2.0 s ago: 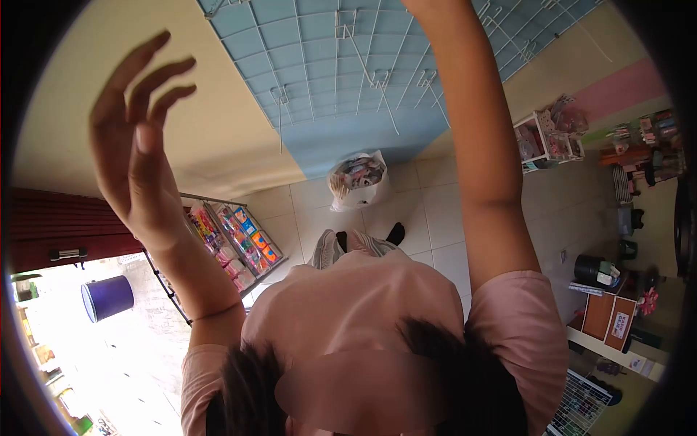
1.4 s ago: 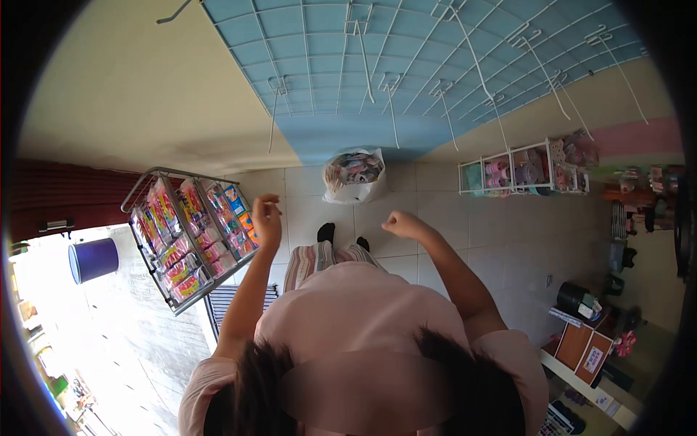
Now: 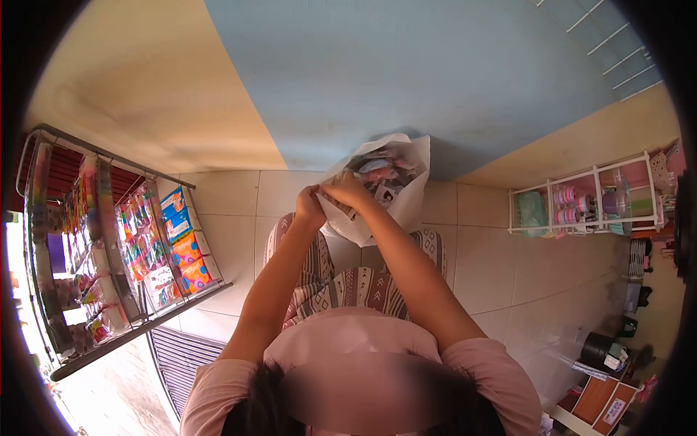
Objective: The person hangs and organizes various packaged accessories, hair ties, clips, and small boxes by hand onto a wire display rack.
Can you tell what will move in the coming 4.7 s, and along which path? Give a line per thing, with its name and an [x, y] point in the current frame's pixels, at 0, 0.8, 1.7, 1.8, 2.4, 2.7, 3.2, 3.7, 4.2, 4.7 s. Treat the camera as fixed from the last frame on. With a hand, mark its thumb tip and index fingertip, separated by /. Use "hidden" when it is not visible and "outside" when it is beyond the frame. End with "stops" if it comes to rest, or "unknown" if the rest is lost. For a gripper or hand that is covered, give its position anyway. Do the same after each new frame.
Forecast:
white plastic bag of accessories: [377, 187] [384, 180] [377, 164] hidden hidden hidden hidden hidden hidden hidden
stack of packaged hair clips: [340, 185] [345, 174] [425, 165] [434, 167] hidden hidden hidden hidden hidden hidden
left hand: [317, 185]/[328, 182] [325, 181]/[326, 174] [319, 187]/[312, 173] [315, 188]/[304, 170] unknown
right hand: [325, 187]/[348, 177] [352, 182]/[356, 169] [425, 169]/[429, 155] [434, 167]/[439, 153] unknown

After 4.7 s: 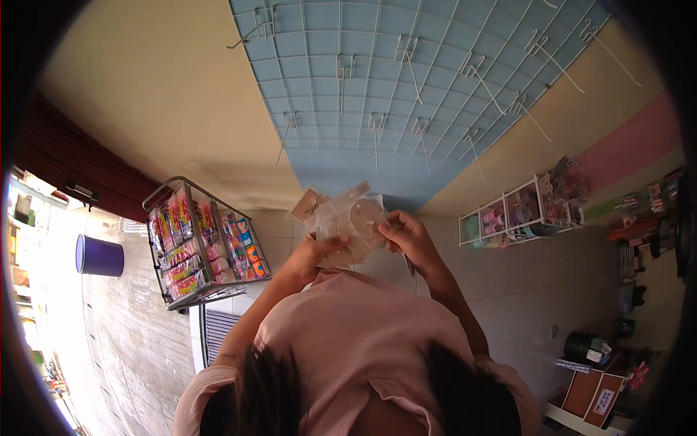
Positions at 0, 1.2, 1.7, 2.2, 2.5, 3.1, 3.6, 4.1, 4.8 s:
stack of packaged hair clips: [338, 223] [211, 21] [225, 24] outside hidden hidden hidden hidden hidden
hair clip packet with tan card: hidden [215, 14] [234, 7] outside hidden hidden hidden hidden hidden
hair clip packet with tan card: [308, 205] [155, 21] [172, 19] outside hidden hidden hidden hidden hidden
left hand: [345, 240]/[346, 221] [207, 41]/[229, 8] [233, 45]/[251, 11] outside unknown

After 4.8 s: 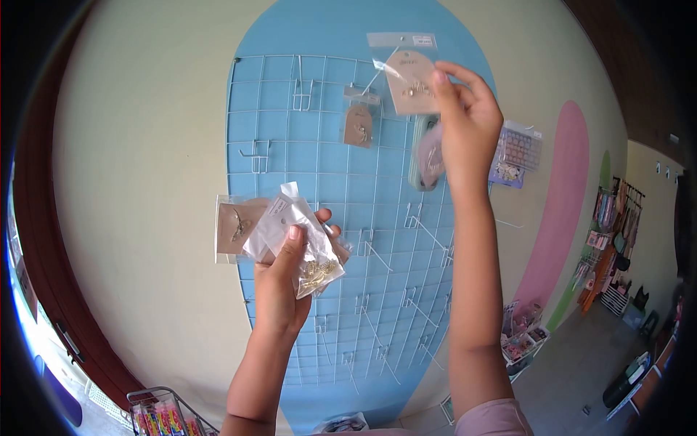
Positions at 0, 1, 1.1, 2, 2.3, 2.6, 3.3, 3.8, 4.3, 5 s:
stack of packaged hair clips: [279, 238] [271, 215] [277, 212] [293, 221] [291, 222] [293, 217] [285, 218] [291, 212] [287, 203] [273, 198]
hair clip packet with tan card: [408, 76] [364, 124] [364, 124] [364, 124] [364, 124] hidden hidden hidden hidden hidden
clear packet of gold clips: [305, 249] [302, 226] [308, 224] [399, 63] [381, 90] [368, 112] [367, 110] [367, 110] hidden hidden
hair clip packet with tan card: hidden hidden hidden [332, 244] [331, 246] [331, 237] [369, 164] [405, 72] [365, 116] [370, 121]
hair clip packet with tan card: hidden hidden hidden hidden hidden hidden [324, 242] [329, 243] [327, 233] [401, 99]
hair clip packet with tan card: [236, 228] [226, 207] [234, 202] [252, 205] [249, 208] [247, 201] [246, 205] [252, 201] [246, 188] [235, 194]
heart clip packet with pale pink card: [431, 153] [384, 259] [374, 266] [427, 131] [406, 139] [393, 179] [410, 228] [426, 139] [387, 178] [429, 177]
left hand: [297, 223]/[303, 205] [293, 198]/[297, 185] [295, 193]/[303, 183] [299, 204]/[302, 183] [297, 206]/[302, 185] [295, 197]/[301, 175] [275, 197]/[291, 177] [286, 195]/[307, 178] [281, 180]/[304, 165] [258, 182]/[281, 156]
right hand: [437, 77]/[437, 73] [324, 212]/[337, 198] [315, 217]/[331, 206] [407, 66]/[412, 59] [385, 90]/[389, 82] [375, 126]/[385, 115] [382, 159]/[384, 150] [423, 69]/[424, 62] [373, 125]/[383, 113] [416, 101]/[416, 106]

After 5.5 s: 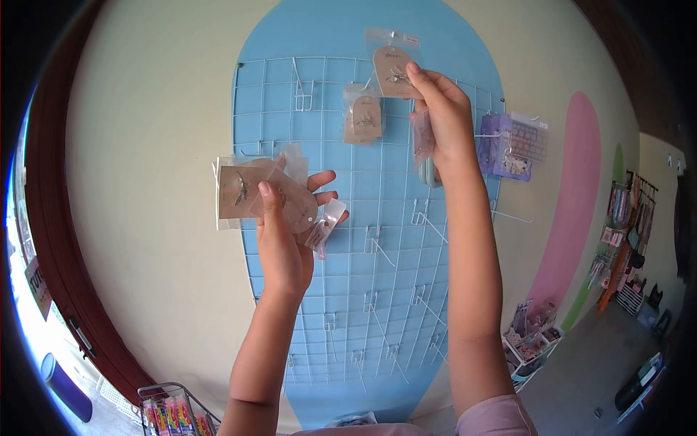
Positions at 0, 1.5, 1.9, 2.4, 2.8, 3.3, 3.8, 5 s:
stack of packaged hair clips: [274, 196] [282, 189] [299, 199] [341, 181] [341, 163] [305, 125] [347, 93] [386, 87]
hair clip packet with tan card: [394, 66] [364, 109] [364, 109] hidden hidden hidden hidden hidden
hair clip packet with tan card: [303, 211] [396, 82] [393, 66] [364, 106] [364, 106] [364, 106] hidden hidden
hair clip packet with tan card: [242, 191] [271, 188] [295, 191] [357, 184] [378, 163] [395, 68] [401, 59] hidden
heart clip packet with pale pink card: [421, 134] [418, 130] [426, 104] [406, 138] [443, 196] [433, 125] [432, 119] [415, 120]
left hand: [260, 180]/[290, 158] [308, 193]/[313, 180] [313, 217]/[290, 179] [322, 184]/[310, 177] [347, 147]/[328, 145] [278, 103]/[284, 105] [331, 57]/[309, 37] [368, 50]/[363, 30]
right hand: [408, 69]/[406, 81] [418, 63]/[416, 67] [409, 47]/[407, 53] [396, 82]/[411, 80] [381, 150]/[392, 143] [410, 62]/[415, 69] [419, 53]/[419, 52] [404, 72]/[406, 81]

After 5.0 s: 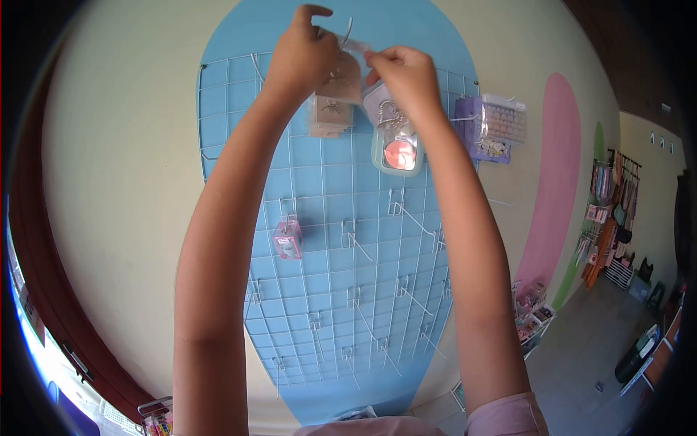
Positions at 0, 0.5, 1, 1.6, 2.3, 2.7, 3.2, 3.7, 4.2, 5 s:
white plastic bag of accessories: [355, 414] [355, 414] [355, 414] [355, 414] [355, 414] [355, 414] [355, 414] [355, 414] [355, 414] [341, 431]
stack of packaged hair clips: [341, 72] [336, 124] hidden hidden hidden [306, 100] [306, 100] hidden hidden hidden
heart clip packet with pale pink card: [382, 107] [369, 130] hidden hidden [346, 389] [341, 115] [351, 51] hidden hidden hidden
left hand: [328, 38]/[324, 19] [333, 88]/[318, 75] unknown
right hand: [368, 58]/[371, 68] [347, 79]/[359, 83] unknown

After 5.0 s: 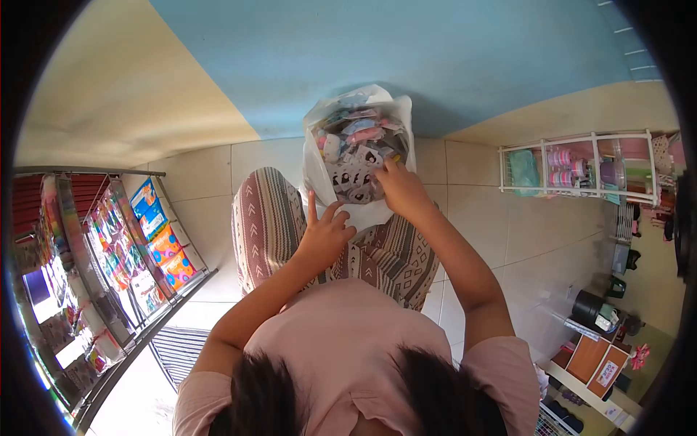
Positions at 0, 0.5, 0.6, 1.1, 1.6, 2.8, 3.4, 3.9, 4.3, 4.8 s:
left hand: [343, 234]/[345, 234] [338, 236]/[341, 230] [336, 236]/[340, 228] [324, 237]/[330, 227] [318, 238]/[328, 226] [401, 117]/[358, 89] unknown
right hand: [384, 186]/[381, 176] [367, 181]/[367, 173] [359, 190]/[356, 184] [329, 206]/[338, 193] [330, 206]/[324, 189] [451, 131]/[435, 67] unknown

